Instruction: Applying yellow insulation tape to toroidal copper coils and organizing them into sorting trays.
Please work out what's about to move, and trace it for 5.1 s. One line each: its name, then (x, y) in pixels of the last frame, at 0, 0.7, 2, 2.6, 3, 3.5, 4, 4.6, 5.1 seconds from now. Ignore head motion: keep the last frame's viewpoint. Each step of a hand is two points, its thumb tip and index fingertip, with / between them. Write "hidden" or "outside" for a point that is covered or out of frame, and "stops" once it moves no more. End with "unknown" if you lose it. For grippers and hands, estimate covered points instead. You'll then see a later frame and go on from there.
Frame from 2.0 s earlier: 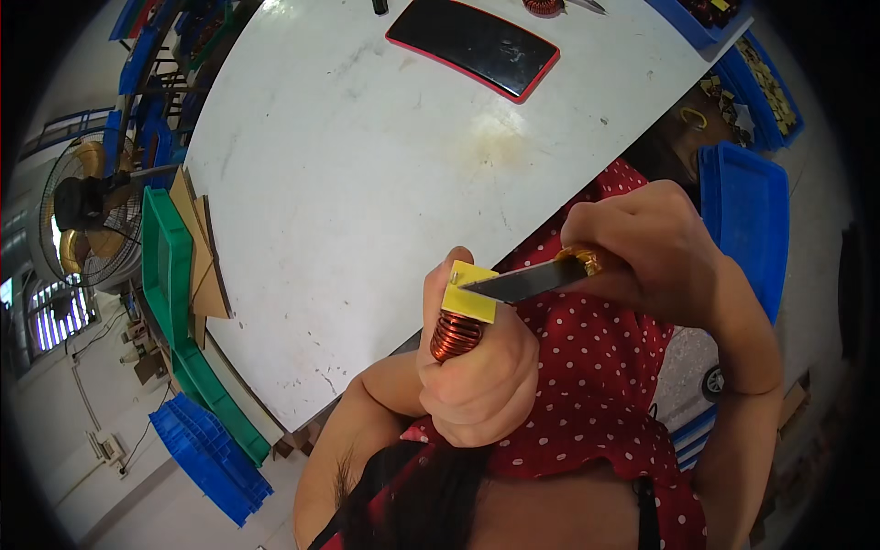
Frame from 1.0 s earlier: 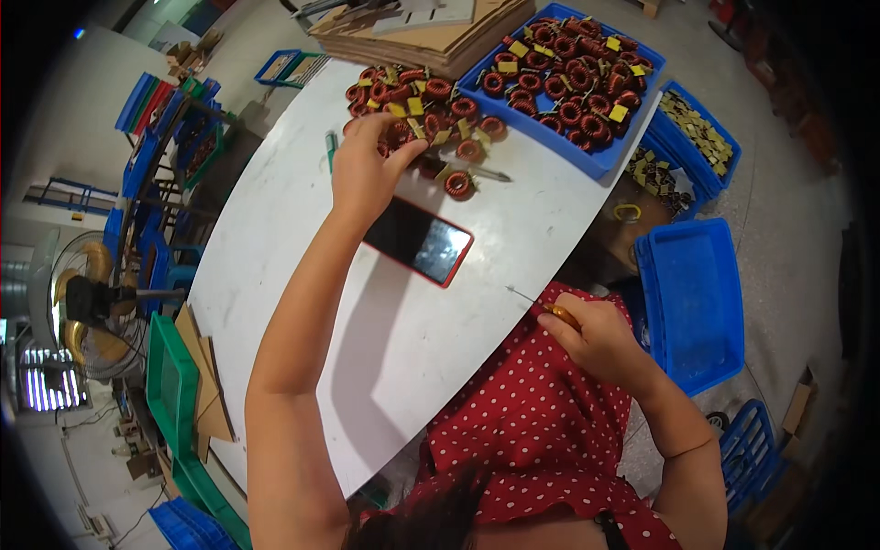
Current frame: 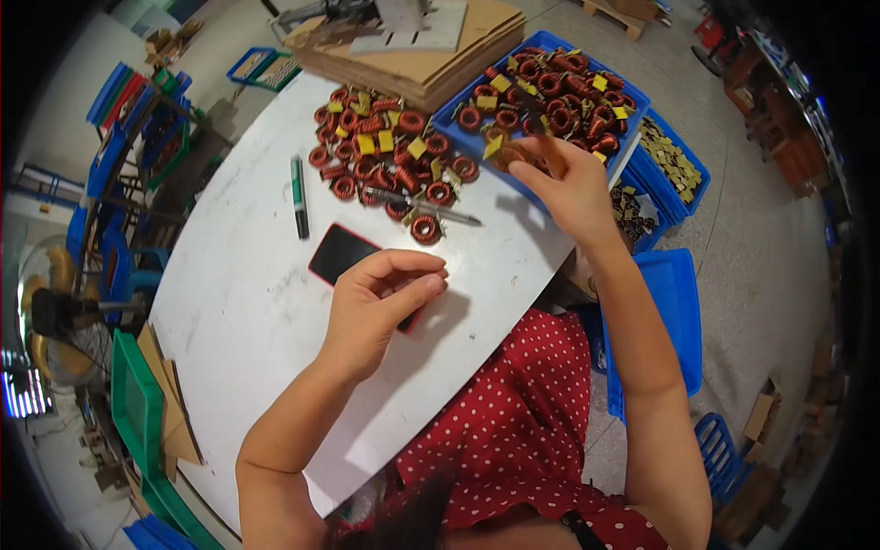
knife with tape-wrapped handle: (538, 131) (526, 382) (498, 428) (469, 413) (429, 445) (426, 440) (423, 453) (430, 443) (417, 454)
copper toroidal coil with yellow base: (510, 155) (444, 401) (405, 448) (365, 470) (346, 489) (341, 481) (340, 491) stops
left hand: (435, 281)/(435, 258) (426, 420)/(435, 368) (410, 479)/(401, 410) (369, 498)/(376, 429) (336, 531)/(367, 451) (338, 510)/(357, 453) (339, 523)/(351, 460) (287, 514)/(371, 475) (274, 502)/(365, 490)
right hand: (508, 168)/(515, 145) (442, 424)/(455, 401) (420, 474)/(426, 451) (432, 461)/(431, 438) (428, 460)/(451, 445) (433, 448)/(455, 439) (438, 461)/(447, 448) (438, 451)/(450, 442) (428, 450)/(445, 449)

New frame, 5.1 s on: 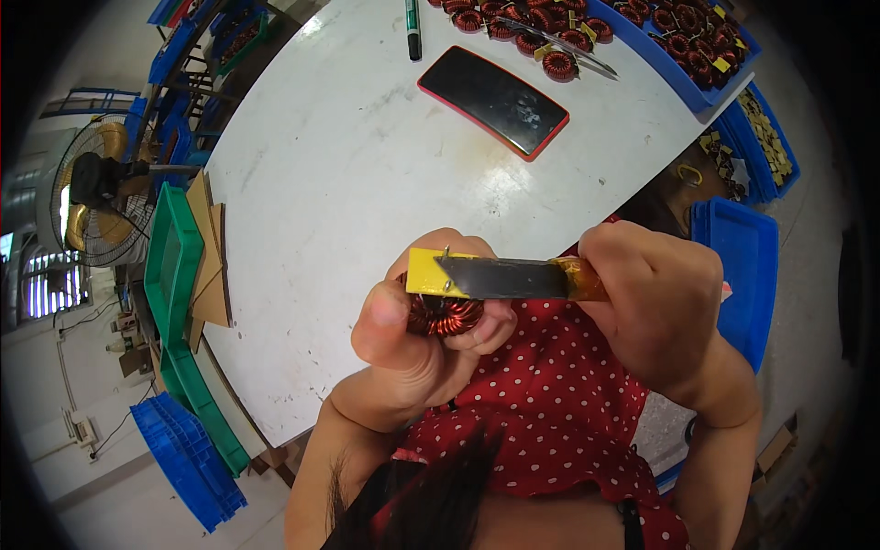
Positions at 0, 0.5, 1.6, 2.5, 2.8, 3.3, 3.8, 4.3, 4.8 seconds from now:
knife with tape-wrapped handle: (547, 279) (578, 223) (553, 283) (554, 311) (548, 299) (548, 299) (533, 268) (576, 195) (605, 185)
copper toroidal coil with yellow base: (443, 297) (425, 297) (443, 307) (469, 317) (467, 316) (475, 314) (454, 286) (470, 290) (517, 292)
left hand: (312, 289)/(473, 308) (329, 259)/(454, 332) (376, 213)/(427, 369) (380, 334)/(499, 318) (412, 323)/(481, 295) (427, 328)/(500, 311) (402, 285)/(478, 268) (395, 240)/(508, 316) (470, 233)/(548, 256)
right hand: (560, 279)/(594, 269) (586, 248)/(614, 233) (561, 303)/(592, 271) (567, 317)/(602, 297) (572, 294)/(593, 284) (558, 313)/(590, 292) (554, 269)/(583, 262) (580, 219)/(584, 205) (526, 322)/(519, 241)

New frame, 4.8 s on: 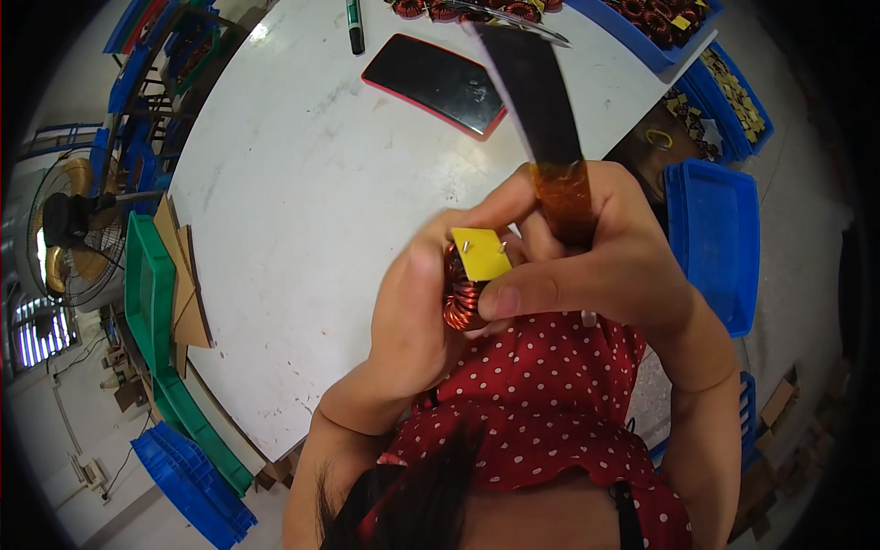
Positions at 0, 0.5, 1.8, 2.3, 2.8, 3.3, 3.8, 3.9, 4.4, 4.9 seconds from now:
knife with tape-wrapped handle: (555, 154) (559, 177) (536, 205) (519, 257) (594, 142) (677, 38) outside outside (654, 56) (654, 145)
copper toroidal coil with yellow base: (472, 282) (449, 277) (428, 283) (437, 308) (453, 80) outside hidden hidden hidden hidden
copper toroidal coil with yellow base: hidden hidden hidden hidden hidden outside outside outside (591, 66) (534, 185)
left hand: (411, 226)/(504, 239) (351, 256)/(505, 246) (365, 226)/(454, 309) (427, 231)/(434, 347) (456, 97)/(445, 70) (464, 6)/outside (478, 52)/(482, 38) (487, 56)/(490, 50) (578, 91)/(558, 69) (481, 193)/(498, 150)
right hand: (483, 314)/(467, 228) (571, 205)/(569, 215) (550, 229)/(595, 202) (532, 291)/(562, 247) (588, 163)/(613, 171) (661, 42)/(669, 51) outside (582, 0)/outside (587, 118)/(594, 54) (550, 254)/(564, 169)

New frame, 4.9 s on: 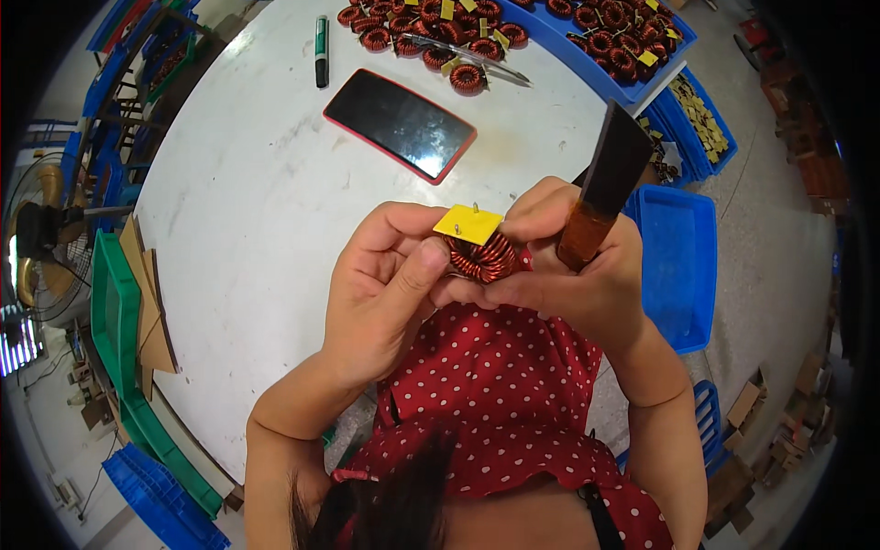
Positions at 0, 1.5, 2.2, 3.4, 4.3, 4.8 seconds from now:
knife with tape-wrapped handle: (600, 203) (479, 293) (482, 309) (502, 269) (483, 224) (519, 211)
copper toroidal coil with yellow base: (478, 247) (384, 314) (386, 328) (383, 335) (381, 307) (394, 220)
left hand: (429, 254)/(447, 208) (421, 342)/(395, 278) (407, 364)/(403, 297) (317, 324)/(465, 306) (341, 251)/(380, 348) (364, 184)/(432, 233)
right hand: (493, 305)/(508, 230) (512, 310)/(536, 285) (505, 322)/(528, 293) (509, 286)/(533, 263) (500, 244)/(528, 237) (523, 229)/(548, 231)

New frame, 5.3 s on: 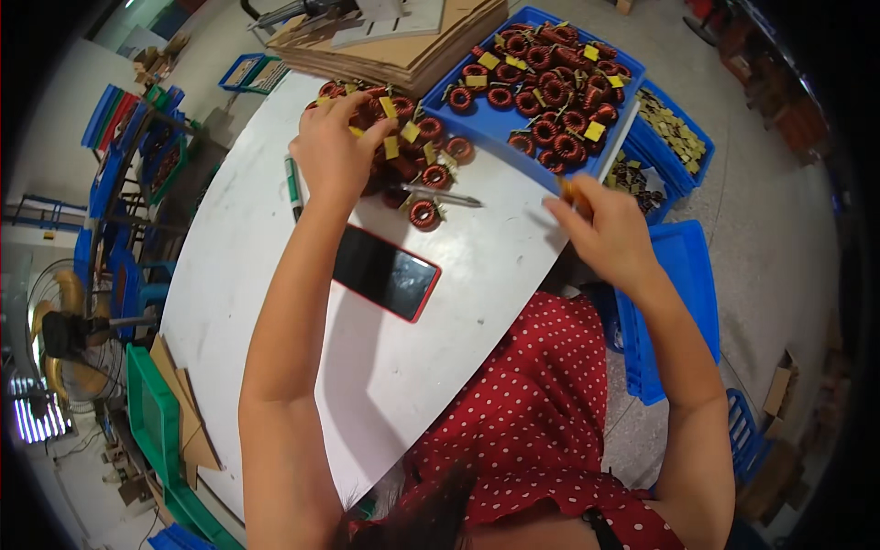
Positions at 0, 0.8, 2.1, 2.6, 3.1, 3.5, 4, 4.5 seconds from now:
knife with tape-wrapped handle: (567, 187) (486, 92) (502, 379) (513, 384) (461, 383) (441, 390) (433, 428) (418, 424)
copper toroidal coil with yellow base: hidden hidden (413, 420) (402, 446) (393, 443) (383, 450) (366, 455) (360, 456)
left hand: (388, 125)/(365, 103) (386, 271)/(397, 264) (399, 440)/(408, 384) (373, 461)/(416, 401) (340, 438)/(394, 426) (329, 449)/(382, 435) (327, 468)/(369, 427) (326, 470)/(364, 438)
right hand: (551, 205)/(571, 208) (500, 112)/(507, 97) (430, 446)/(435, 422) (445, 438)/(449, 415) (427, 456)/(401, 413) (409, 454)/(389, 425) (455, 437)/(461, 419) (432, 411)/(454, 402)

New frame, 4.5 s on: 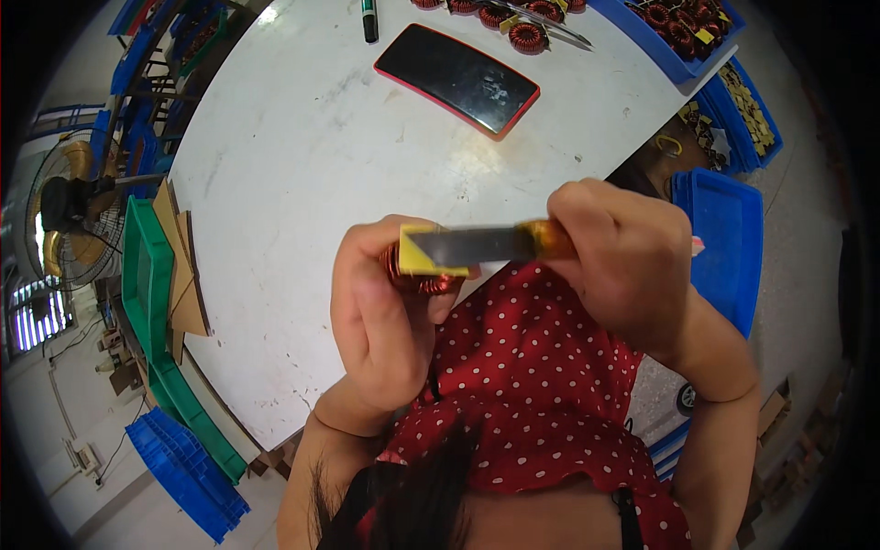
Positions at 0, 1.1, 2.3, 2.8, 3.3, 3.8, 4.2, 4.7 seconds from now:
knife with tape-wrapped handle: (509, 243) (528, 159) (536, 268) (535, 254) (538, 268) (555, 209) (540, 249) (607, 153)
copper toroidal coil with yellow base: (424, 263) (465, 251) (451, 283) (458, 280) (458, 287) (462, 280) (474, 271) (472, 51)
left hand: (360, 276)/(431, 240) (400, 199)/(504, 230) (358, 245)/(515, 278) (375, 237)/(506, 275) (380, 240)/(508, 297) (391, 242)/(516, 298) (417, 226)/(514, 271) (488, 64)/(465, 38)
right hand: (532, 227)/(570, 214) (489, 289)/(456, 211) (540, 308)/(587, 259) (538, 267)/(583, 240) (549, 290)/(592, 255) (551, 234)/(592, 220) (549, 271)/(577, 247) (605, 179)/(624, 188)

